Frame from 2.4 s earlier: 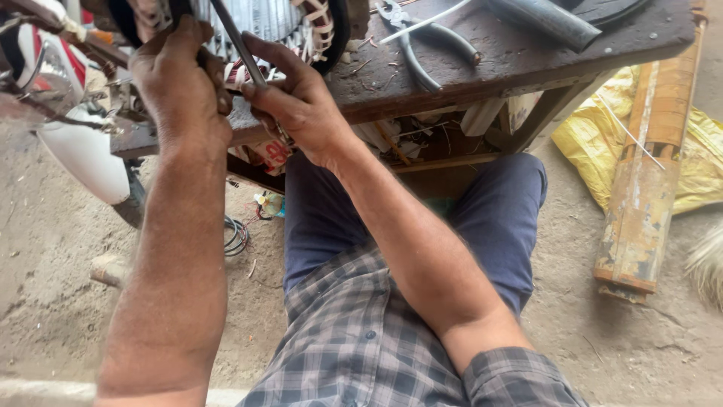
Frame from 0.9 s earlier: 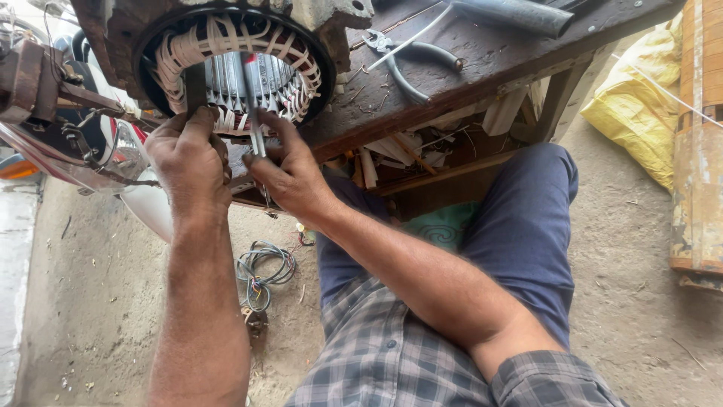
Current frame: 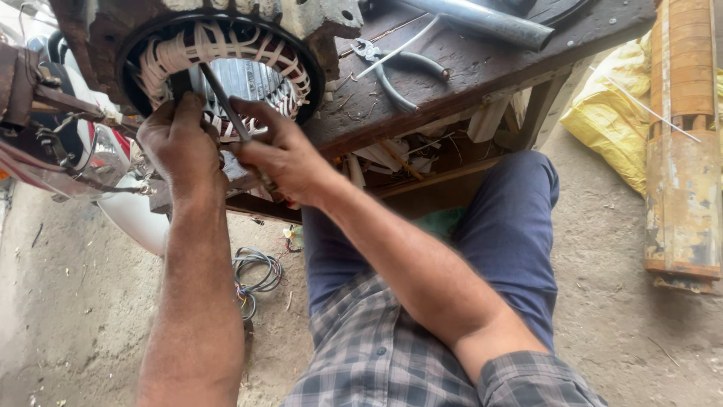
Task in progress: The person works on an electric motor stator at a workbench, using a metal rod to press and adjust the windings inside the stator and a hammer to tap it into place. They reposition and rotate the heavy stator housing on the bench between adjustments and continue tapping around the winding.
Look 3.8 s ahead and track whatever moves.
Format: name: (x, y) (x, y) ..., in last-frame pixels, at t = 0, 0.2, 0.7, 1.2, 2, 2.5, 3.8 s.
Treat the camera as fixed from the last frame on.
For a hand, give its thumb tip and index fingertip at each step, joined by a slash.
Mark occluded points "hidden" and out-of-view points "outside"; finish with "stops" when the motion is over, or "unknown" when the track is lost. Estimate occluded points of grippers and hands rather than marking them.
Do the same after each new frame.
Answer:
flat dark metal file: (181, 88) (182, 85) (250, 176) (141, 181) (233, 178) (251, 178) (202, 107)
metal rod with flat head: (230, 111) (228, 112) (376, 178) (431, 33) (395, 45) (395, 45) hidden
left hand: (191, 96)/(199, 100) (193, 95)/(201, 99) (264, 220)/(272, 223) (199, 207)/(199, 211) (248, 205)/(256, 206) (259, 207)/(266, 207) (237, 125)/(226, 119)
right hand: (238, 144)/(241, 101) (239, 142)/(243, 98) (414, 233)/(407, 178) (454, 76)/(456, 32) (269, 116)/(270, 108) (278, 116)/(269, 110) (411, 25)/(421, 17)

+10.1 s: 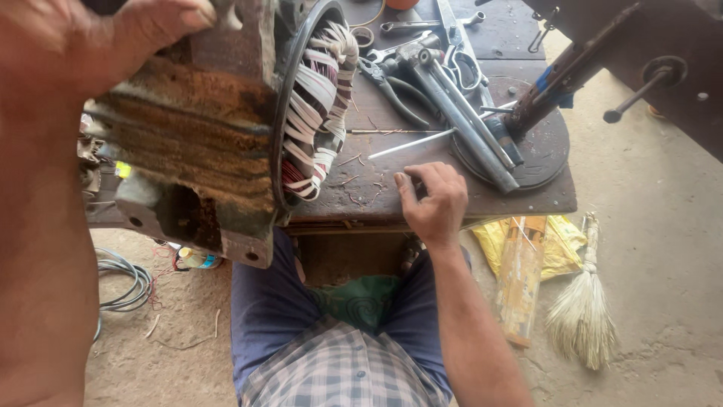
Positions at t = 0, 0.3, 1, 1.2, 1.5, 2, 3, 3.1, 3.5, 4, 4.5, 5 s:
electric motor stator housing: (209, 124) (204, 138) (209, 123) (209, 125) (204, 108) (241, 131) (337, 96) (336, 100) (257, 118) (216, 130) (209, 100) (279, 121)
left hand: (187, 71)/(159, 29) (182, 98)/(148, 57) (187, 98)/(140, 39) (192, 93)/(143, 29) (207, 77)/(149, 1) (219, 75)/(163, 0) (165, 130)/(180, 124) (154, 122)/(171, 110) (177, 104)/(167, 68) (104, 121)/(43, 52) (159, 93)/outside (207, 51)/outside
right hand: (401, 175)/(408, 173) (415, 168)/(416, 167) (484, 165)/(452, 136) (492, 127)/(447, 87) (381, 50)/(365, 23) (345, 76)/(350, 33) (370, 56)/(364, 50) (371, 57)/(365, 52) (368, 81)/(363, 73) (334, 85)/(331, 76) (333, 87)/(322, 66) (334, 98)/(317, 103)

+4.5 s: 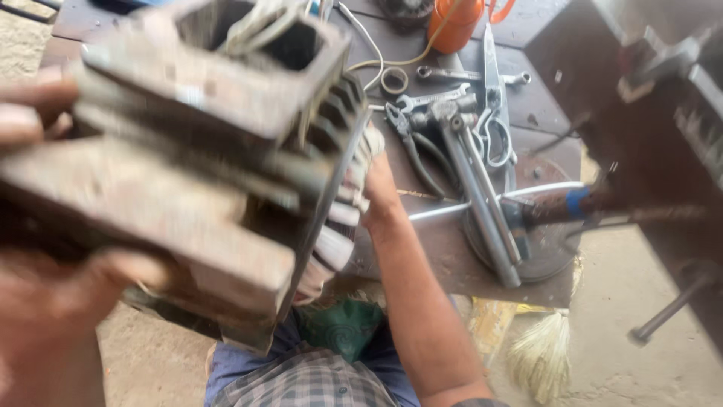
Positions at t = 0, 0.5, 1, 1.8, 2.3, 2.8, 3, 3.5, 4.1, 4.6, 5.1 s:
electric motor stator housing: (215, 175) (284, 197) (377, 263) (273, 180) (249, 184) (243, 175) (245, 178) (213, 167) stops
ball-peen hammer with metal handle: (474, 187) (474, 187) (474, 187) (474, 187) (474, 187) (474, 187) (474, 187) (468, 176) (485, 132) (486, 155) (482, 157)
left hand: (154, 265)/(68, 129) (218, 218)/(60, 118) (285, 350)/(212, 201) (97, 135)/(102, 137) (73, 146)/(99, 153) (97, 149)/(99, 151) (99, 148)/(103, 152) (81, 153)/(43, 105) (146, 226)/(97, 160) (197, 247)/(179, 218) (181, 241)/(176, 220)
right hand: (353, 143)/(346, 116) (353, 154)/(333, 148) (431, 198)/(404, 190) (348, 134)/(382, 101) (320, 148)/(346, 89) (290, 128)/(320, 70) (288, 129)/(322, 69) (449, 168)/(462, 147) (486, 136)/(492, 120) (463, 165)/(492, 135) (474, 144)/(478, 150)

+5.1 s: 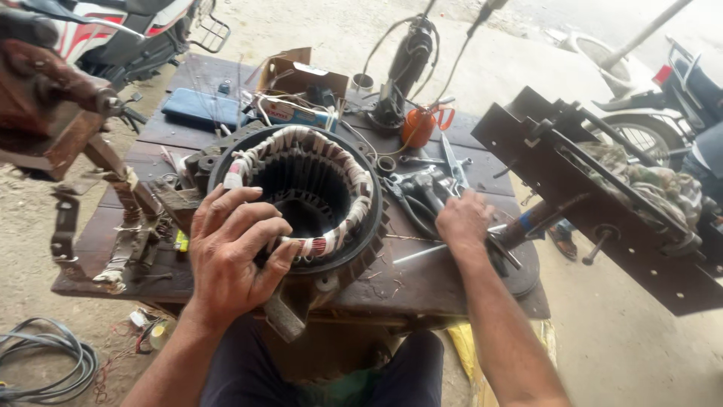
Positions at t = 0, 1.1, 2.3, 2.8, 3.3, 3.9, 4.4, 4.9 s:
ball-peen hammer with metal handle: (452, 220) (453, 236) (466, 159) (464, 175) (459, 199) (445, 229) (519, 163) (432, 170)
left hand: (295, 238)/(285, 228) (300, 242)/(283, 231) (308, 245)/(283, 237) (307, 243)/(282, 235) (304, 244)/(281, 232) (306, 244)/(281, 234) stops
right hand: (448, 203)/(451, 208) (440, 235)/(445, 209) (469, 189)/(460, 144) (456, 192)/(464, 139) (447, 207)/(464, 166) (428, 235)/(436, 190) (483, 185)/(493, 136) (434, 190)/(431, 142)

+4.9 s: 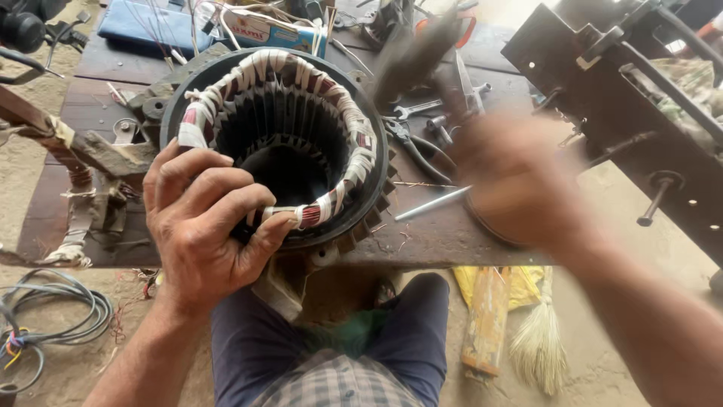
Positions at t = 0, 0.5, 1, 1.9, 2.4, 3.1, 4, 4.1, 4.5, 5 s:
ball-peen hammer with metal handle: (458, 113) (422, 127) (461, 185) (458, 174) (426, 217) (385, 251) (387, 221) (415, 211) (428, 220) (487, 303)
left hand: (300, 215)/(267, 205) (297, 214)/(267, 203) (298, 217)/(265, 205) (298, 213)/(267, 201) (256, 220)/(260, 193) (241, 236)/(241, 164) (288, 229)/(257, 201) (290, 226)/(257, 205) (290, 222)/(258, 205) (256, 223)/(262, 197)
right hand: (456, 137)/(456, 69) (442, 123)/(405, 71) (446, 177)/(464, 118) (442, 187)/(457, 123) (420, 232)/(415, 165) (393, 267)/(381, 228) (397, 246)/(372, 185) (419, 231)/(398, 171) (428, 250)/(423, 200) (414, 271)/(400, 261)

